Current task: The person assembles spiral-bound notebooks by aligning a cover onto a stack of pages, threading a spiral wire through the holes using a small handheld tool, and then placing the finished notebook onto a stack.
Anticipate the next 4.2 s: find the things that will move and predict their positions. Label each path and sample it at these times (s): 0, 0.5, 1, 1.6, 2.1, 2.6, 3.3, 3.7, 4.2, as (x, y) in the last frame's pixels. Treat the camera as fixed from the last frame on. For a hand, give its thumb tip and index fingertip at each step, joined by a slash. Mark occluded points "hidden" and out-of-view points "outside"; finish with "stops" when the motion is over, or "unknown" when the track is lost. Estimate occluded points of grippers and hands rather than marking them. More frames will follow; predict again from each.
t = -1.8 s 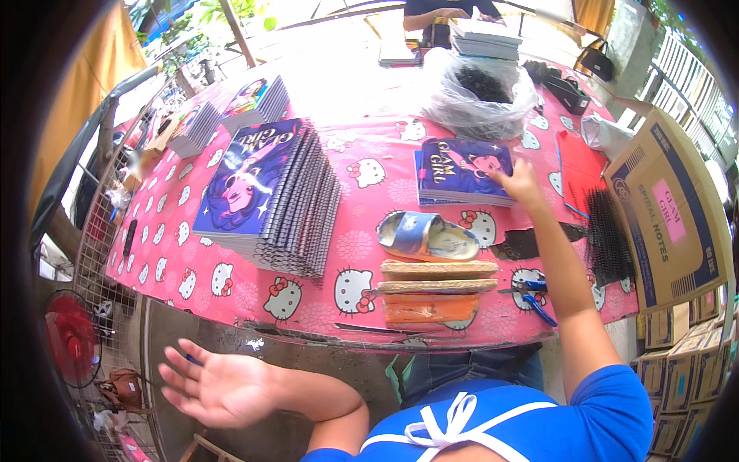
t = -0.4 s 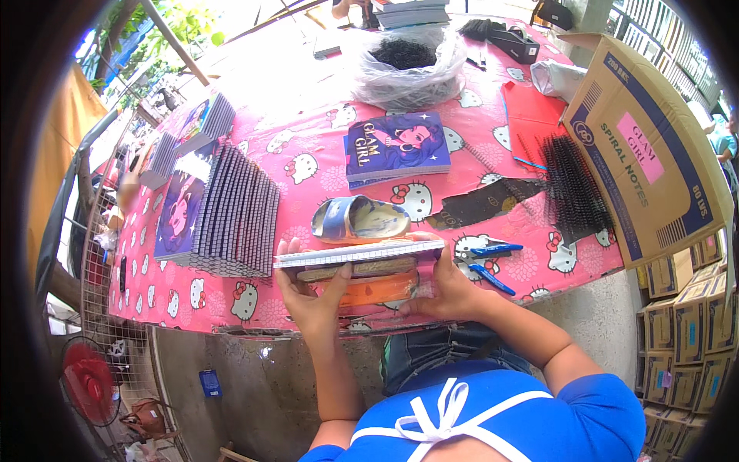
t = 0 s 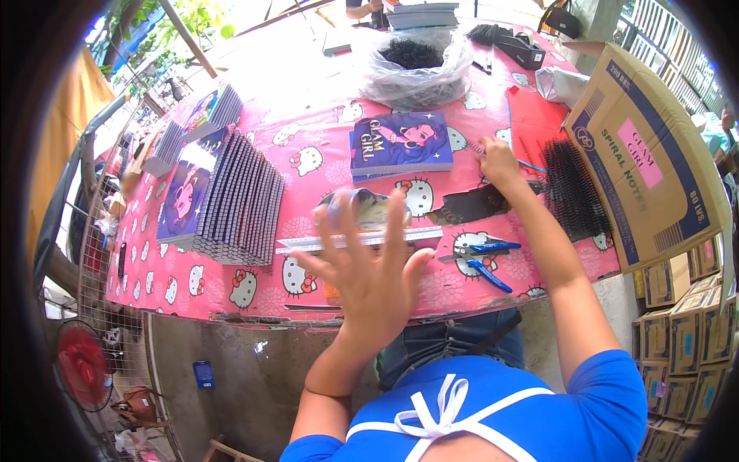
purple Glam Girl notebook: (360, 241) (359, 245) (358, 248) (359, 245) (354, 257) (359, 253) (360, 249) (371, 247) (367, 238)
blue slide sandal: (360, 211) (360, 211) (360, 211) (360, 211) (360, 211) (376, 191) (450, 201) (447, 174) (388, 171)
black spiral coil: hidden (452, 218) (458, 237) (466, 238) (472, 253) (476, 241) (484, 239) (455, 231) (405, 225)
left hand: (411, 248)/(380, 198) (419, 240)/(409, 229) (417, 242)/(399, 225) (423, 241)/(406, 229) (406, 260)/(397, 246) (416, 255)/(396, 237) (385, 254)/(362, 240) (364, 250)/(329, 238) (330, 249)/(294, 229)
right hand: (480, 151)/(481, 143) (463, 226)/(457, 210) (455, 242)/(444, 221) (452, 241)/(452, 229) (440, 254)/(437, 238) (410, 203)/(406, 186) (429, 213)/(420, 193) (412, 209)/(404, 190) (381, 215)/(367, 195)

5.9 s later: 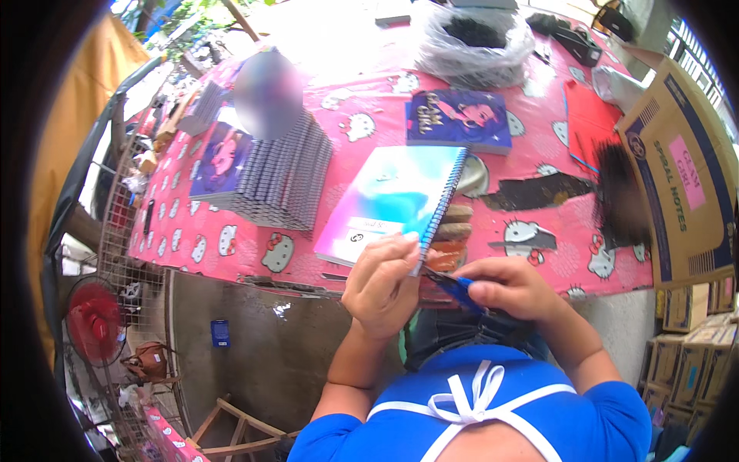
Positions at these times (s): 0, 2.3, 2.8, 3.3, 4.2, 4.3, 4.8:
purple Glam Girl notebook: (395, 204) (231, 142) stops
purple Glam Girl notebook: (460, 117) (460, 117) (460, 117) (460, 117) (447, 164) (449, 185) (403, 223)
blue-handled cutting pliers: (460, 289) (554, 238) stops
black spiral coil: (443, 208) (263, 134) (263, 134) (263, 134) hidden hidden hidden
left hand: (410, 249)/(403, 257) (192, 172)/(190, 169) (191, 173)/(187, 171) (159, 218)/(150, 224) (365, 205)/(339, 170) (360, 222)/(339, 182) (385, 238)/(300, 201)

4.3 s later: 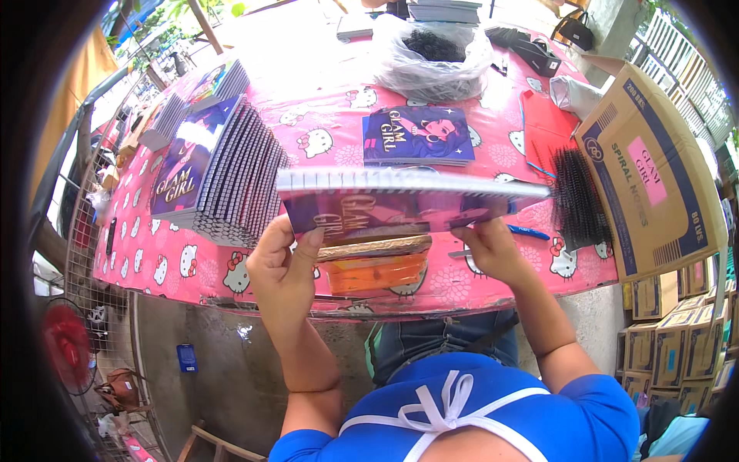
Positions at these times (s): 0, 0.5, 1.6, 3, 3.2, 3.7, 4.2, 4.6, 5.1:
purple Glam Girl notebook: (406, 199) (361, 239) (365, 234) (367, 235) (370, 237) (380, 231) (367, 233) stops
blue slide sandal: (392, 194) (392, 194) (392, 194) (512, 153) (509, 166) (456, 162) (432, 198) stops
black spiral coil: hidden hidden (487, 225) (470, 228) (468, 231) (445, 220) (394, 226) stops
left hand: (320, 239)/(298, 199) (345, 254)/(260, 220) (435, 241)/(427, 224) (436, 240)/(409, 231) (435, 243)/(402, 205) (378, 236)/(353, 221) (520, 406)/(567, 361) (489, 374)/(533, 316) (429, 331)/(463, 297)
right hand: (455, 230)/(454, 204) (482, 211)/(486, 181) (463, 238)/(460, 222) (468, 184)/(465, 162) (475, 198)/(461, 163) (423, 198)/(417, 169) (502, 184)/(489, 162) (470, 289)/(437, 275) (421, 317)/(364, 315)

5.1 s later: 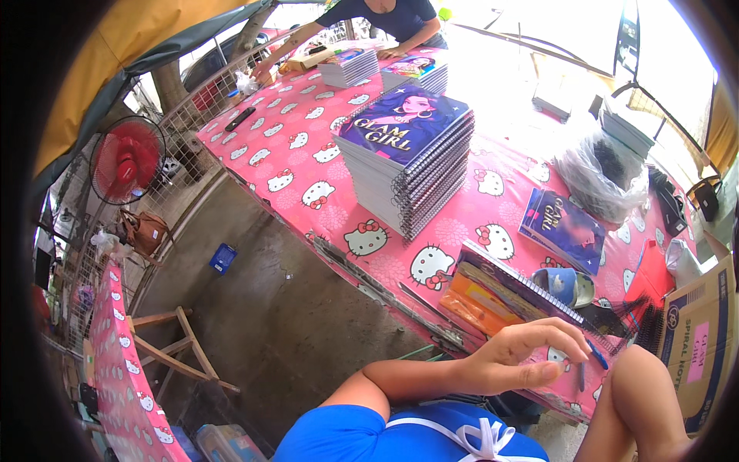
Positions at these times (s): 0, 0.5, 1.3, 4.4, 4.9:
left hand: (553, 373)/(579, 362) (536, 346)/(564, 341) (515, 335)/(546, 325) (506, 347)/(521, 338) (525, 328)/(518, 272)
right hand: (569, 357)/(566, 335) (592, 390)/(601, 375) (605, 420)/(626, 407) unknown

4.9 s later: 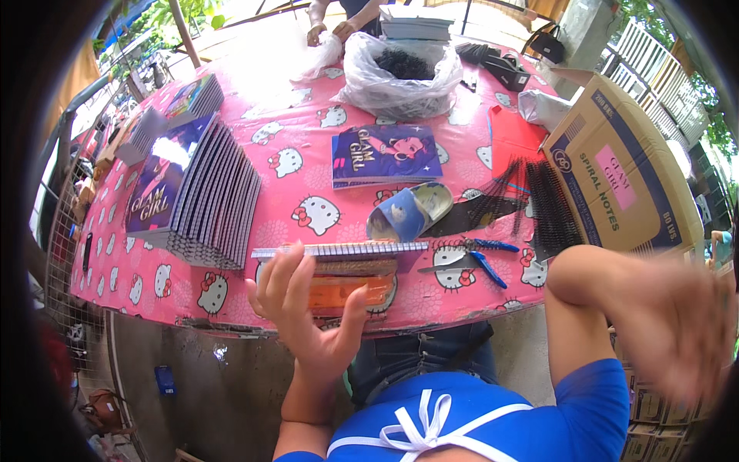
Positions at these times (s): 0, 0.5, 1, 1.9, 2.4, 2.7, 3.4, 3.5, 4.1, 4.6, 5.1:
purple Glam Girl notebook: (341, 253) (342, 258) (338, 257) (332, 261) (296, 256) (305, 250) (303, 246) (296, 246) (164, 85) (162, 175) (156, 179)
blue slide sandal: (410, 211) (388, 201) (334, 214) (322, 222) stops
blue-handled cutting pliers: (485, 255) (485, 255) (485, 255) (485, 255) (485, 255) (474, 256) (428, 286) (461, 271) (460, 278) stops
black spiral coil: (381, 247) (376, 251) (364, 251) (335, 253) (351, 234) (355, 246) (349, 243) (345, 238) (206, 97) (181, 178) (170, 182)
left hand: (363, 297)/(305, 255) (317, 268)/(278, 252) (287, 259)/(268, 241) (282, 259)/(267, 248) (356, 304)/(340, 293) (365, 294)/(352, 290) (349, 294)/(346, 286) (363, 290)/(350, 282) (96, 270)/(101, 249) (102, 224)/(125, 212) (183, 350)/(159, 323)

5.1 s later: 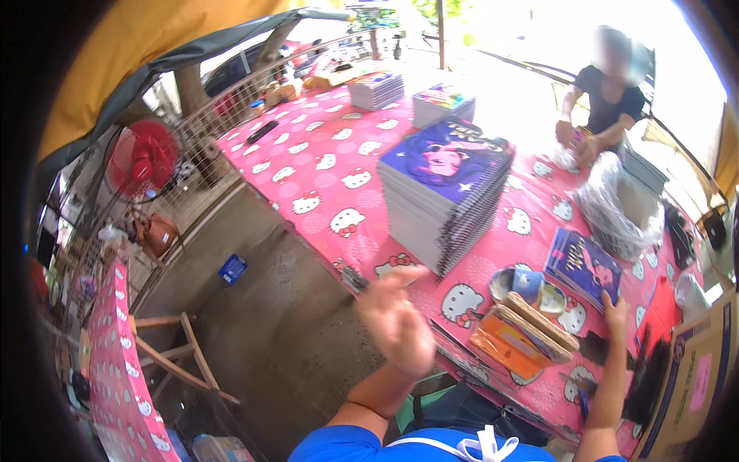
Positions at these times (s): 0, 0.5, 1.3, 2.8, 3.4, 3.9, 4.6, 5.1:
purple Glam Girl notebook: (585, 267) (611, 293) (549, 327) (550, 326) (543, 328) (541, 328) (549, 330) (553, 330)
blue slide sandal: (527, 289) (527, 289) (527, 289) (527, 289) (527, 289) (527, 289) (555, 293) (590, 318)
left hand: (412, 314)/(398, 273) (549, 313)/(532, 273) (514, 288)/(506, 264) (580, 354)/(579, 344) (569, 356)/(576, 344) (570, 359)/(578, 344) (562, 355)/(562, 338) (562, 344)/(558, 322)
right hand: (604, 290)/(618, 294) (612, 335)/(630, 322) (566, 376)/(592, 334) (596, 362)/(601, 349) (588, 363)/(596, 355) (582, 363)/(593, 351) (569, 307)/(574, 293) (585, 338)/(592, 318)

